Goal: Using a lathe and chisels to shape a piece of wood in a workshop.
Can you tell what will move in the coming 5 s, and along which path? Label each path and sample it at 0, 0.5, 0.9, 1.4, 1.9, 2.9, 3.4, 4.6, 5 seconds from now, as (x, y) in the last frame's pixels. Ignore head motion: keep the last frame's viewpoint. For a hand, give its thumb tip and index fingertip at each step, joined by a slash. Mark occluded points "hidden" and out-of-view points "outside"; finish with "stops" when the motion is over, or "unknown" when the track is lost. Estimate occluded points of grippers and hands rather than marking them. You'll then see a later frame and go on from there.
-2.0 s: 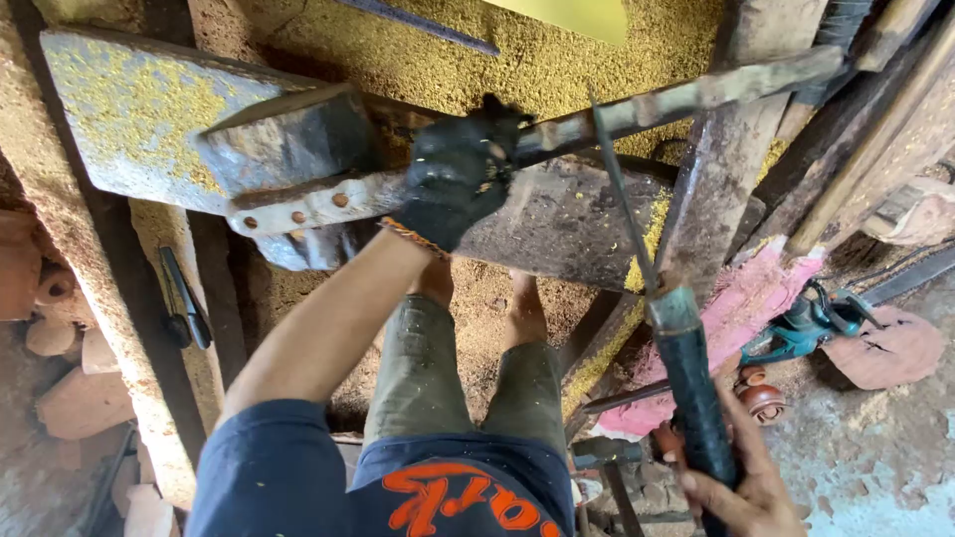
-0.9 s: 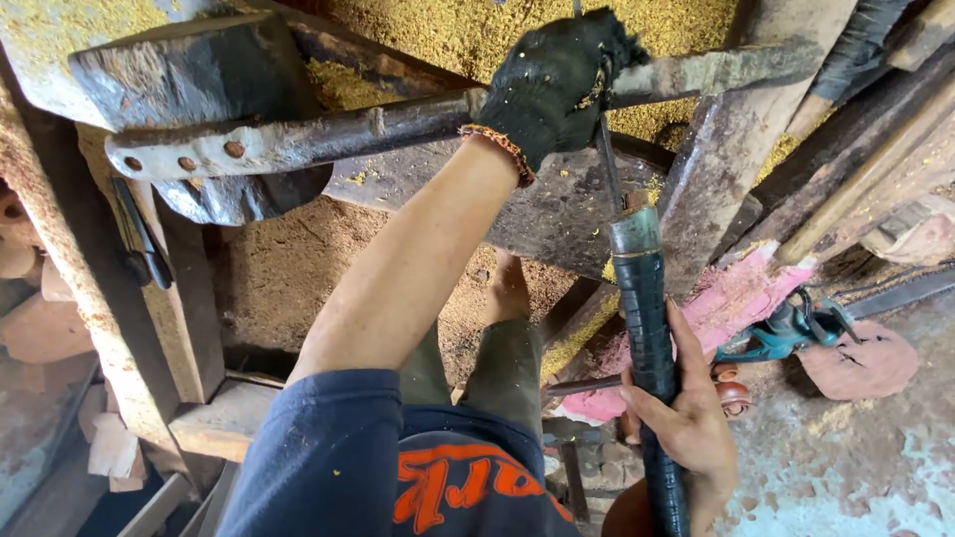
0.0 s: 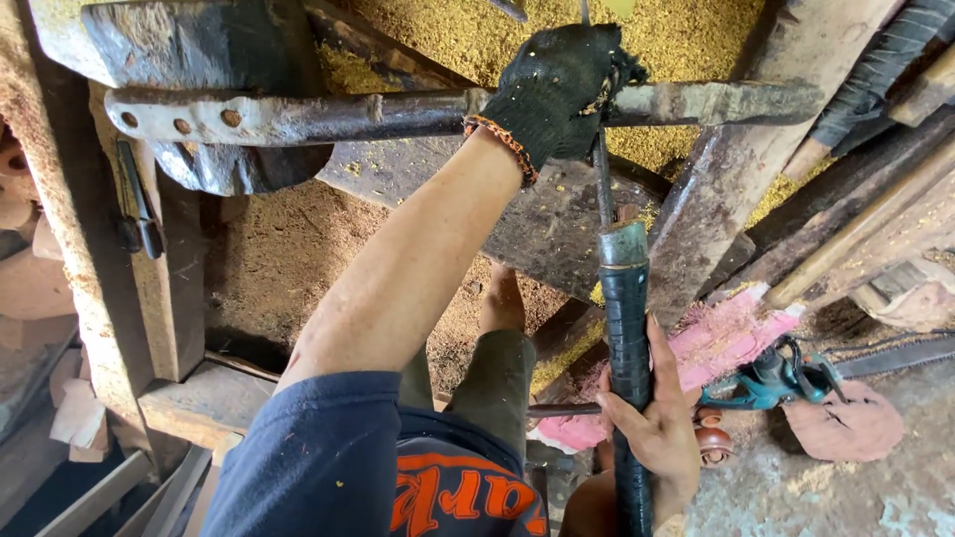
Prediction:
long turning chisel with black-wrapped handle: (624, 277) (628, 274) (639, 273) (623, 271) (626, 271) (638, 264) (645, 262) (621, 269) (617, 268)
left hand: (608, 90)/(604, 76) (594, 98)/(598, 72) (594, 104)/(603, 83) (584, 108)/(605, 82) (588, 107)/(611, 72) (583, 113)/(597, 83) (588, 106)/(596, 82) (583, 100)/(594, 78) (568, 116)/(591, 84)
right hand: (603, 399)/(650, 321) (616, 394)/(659, 315) (633, 396)/(675, 315) (607, 399)/(656, 318) (611, 397)/(659, 319) (638, 392)/(676, 311) (652, 388)/(685, 306) (609, 394)/(653, 316) (607, 393)/(649, 316)

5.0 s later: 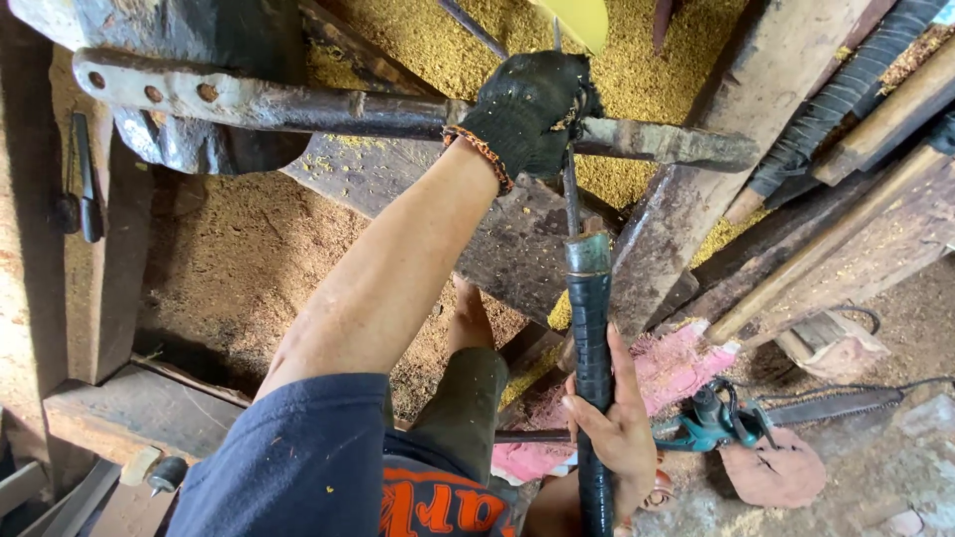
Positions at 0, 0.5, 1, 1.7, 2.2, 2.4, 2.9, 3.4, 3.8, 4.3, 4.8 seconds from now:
long turning chisel with black-wrapped handle: (588, 282) (602, 283) (623, 281) (579, 311) (547, 296) (545, 297) (556, 286) (564, 289) (567, 289) (559, 286) (558, 287)
left hand: (554, 135)/(577, 109) (563, 132)/(581, 114) (577, 132)/(586, 107) (586, 121)/(588, 112) (551, 134)/(567, 102) (543, 136)/(567, 106) (551, 112)/(566, 94) (541, 125)/(552, 100) (531, 130)/(549, 104) (554, 109)/(558, 87) (555, 105)/(554, 93)
right hand: (570, 402)/(613, 331) (590, 401)/(628, 327) (618, 398)/(651, 322) (554, 438)/(607, 367) (505, 416)/(563, 349) (503, 416)/(561, 349) (529, 409)/(578, 339) (547, 410)/(590, 336) (553, 412)/(593, 336) (538, 414)/(585, 336) (528, 406)/(579, 337)

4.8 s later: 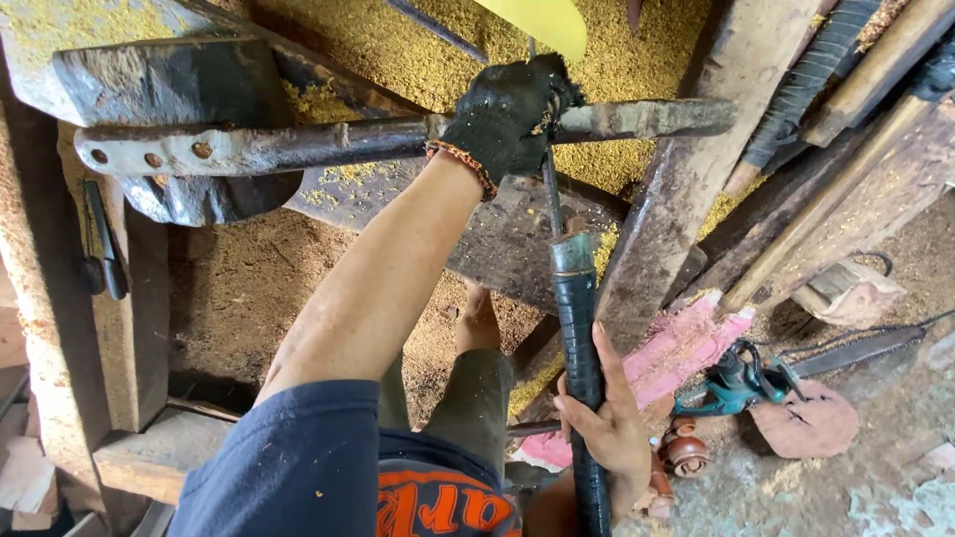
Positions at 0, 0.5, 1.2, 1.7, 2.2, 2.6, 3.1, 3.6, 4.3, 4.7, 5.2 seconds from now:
long turning chisel with black-wrapped handle: (573, 282) (578, 278) (583, 276) (585, 271) (574, 280) (568, 283) (569, 278) (574, 274) (587, 265) (570, 268) (565, 273)
left hand: (542, 105)/(539, 93) (534, 118)/(539, 90) (531, 116)/(545, 101) (518, 127)/(517, 103) (522, 119)/(527, 86) (521, 133)/(522, 103) (524, 116)/(529, 91) (521, 124)/(520, 96) (514, 129)/(515, 92) (510, 126)/(525, 95) (528, 123)/(536, 91)
right hand: (561, 403)/(601, 328) (574, 399)/(609, 322) (589, 396)/(615, 317) (598, 392)/(620, 311) (575, 403)/(607, 320) (559, 403)/(598, 325) (570, 397)/(603, 321) (580, 392)/(606, 313) (602, 384)/(622, 303) (578, 393)/(604, 309) (564, 393)/(595, 314)

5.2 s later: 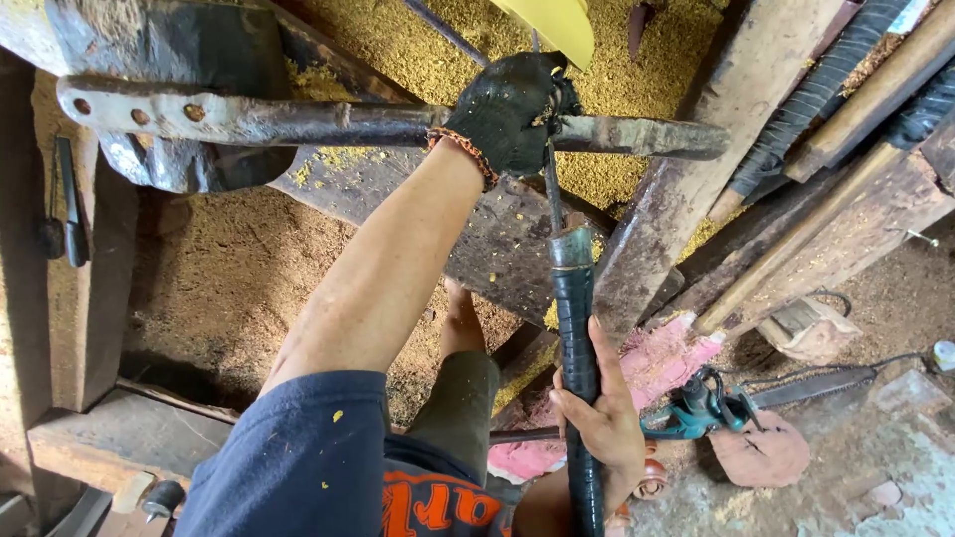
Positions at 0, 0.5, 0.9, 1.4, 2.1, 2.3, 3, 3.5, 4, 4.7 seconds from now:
long turning chisel with black-wrapped handle: (571, 277) (574, 274) (582, 272) (595, 268) (603, 269) (588, 289) (567, 281) (571, 270) (579, 269) (600, 257)
left hand: (554, 124)/(566, 93) (539, 119)/(545, 93) (537, 110)/(548, 76) (538, 113)/(545, 82) (537, 125)/(549, 95) (536, 115)/(549, 90) (533, 122)/(547, 81) (528, 106)/(544, 77) stops
right hand: (556, 398)/(595, 322) (567, 393)/(602, 316) (579, 389)/(610, 311) (596, 385)/(622, 306) (610, 384)/(634, 306) (590, 407)/(630, 326) (549, 407)/(595, 329) (565, 394)/(601, 317) (575, 390)/(609, 311) (614, 378)/(635, 297)

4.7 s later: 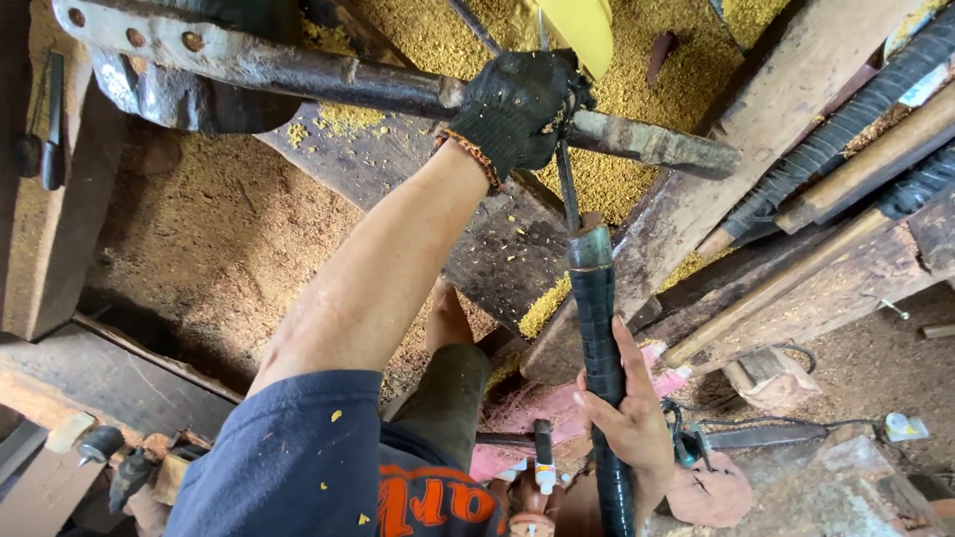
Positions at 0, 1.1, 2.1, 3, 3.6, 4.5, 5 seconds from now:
long turning chisel with black-wrapped handle: (591, 277) (555, 291) (551, 278) (568, 273) (583, 273) (550, 275) (565, 272)
left hand: (555, 115)/(572, 94) (547, 135)/(567, 105) (551, 94)/(550, 80) (542, 109)/(558, 100) (542, 112)/(556, 98) (549, 110)/(563, 90) (547, 109)/(555, 91)
right hand: (581, 399)/(617, 324) (516, 412)/(574, 343) (521, 399)/(569, 328) (555, 392)/(593, 320) (575, 390)/(610, 316) (520, 392)/(570, 322) (545, 392)/(587, 320)

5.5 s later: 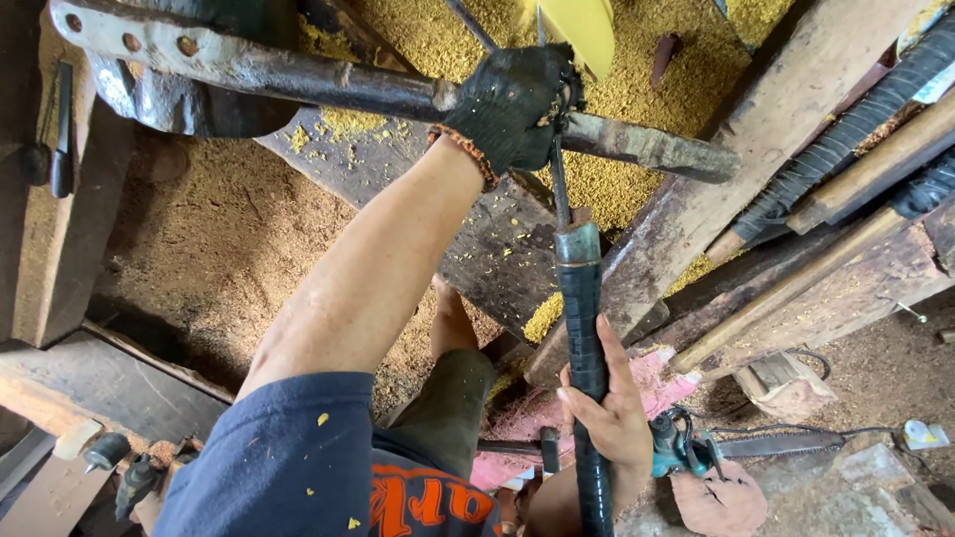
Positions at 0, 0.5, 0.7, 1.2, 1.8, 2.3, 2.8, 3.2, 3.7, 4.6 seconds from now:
long turning chisel with black-wrapped handle: (577, 274) (586, 275) (588, 275) (569, 273) (564, 272) (566, 269) (571, 268) (574, 269) (557, 263) (563, 259)
left hand: (557, 101)/(569, 91) (552, 116)/(567, 87) (551, 110)/(567, 69) (545, 113)/(569, 75) (543, 110)/(555, 74) (535, 109)/(549, 84) (533, 106)/(546, 88) (529, 112)/(541, 79) (535, 81)/(551, 58) (521, 90)/(537, 59)
right hand: (567, 393)/(602, 319) (575, 394)/(611, 319) (579, 395)/(614, 321) (547, 396)/(592, 320) (543, 393)/(585, 320) (553, 392)/(590, 318) (565, 389)/(598, 313) (567, 391)/(601, 314) (540, 382)/(581, 306) (556, 380)/(591, 303)

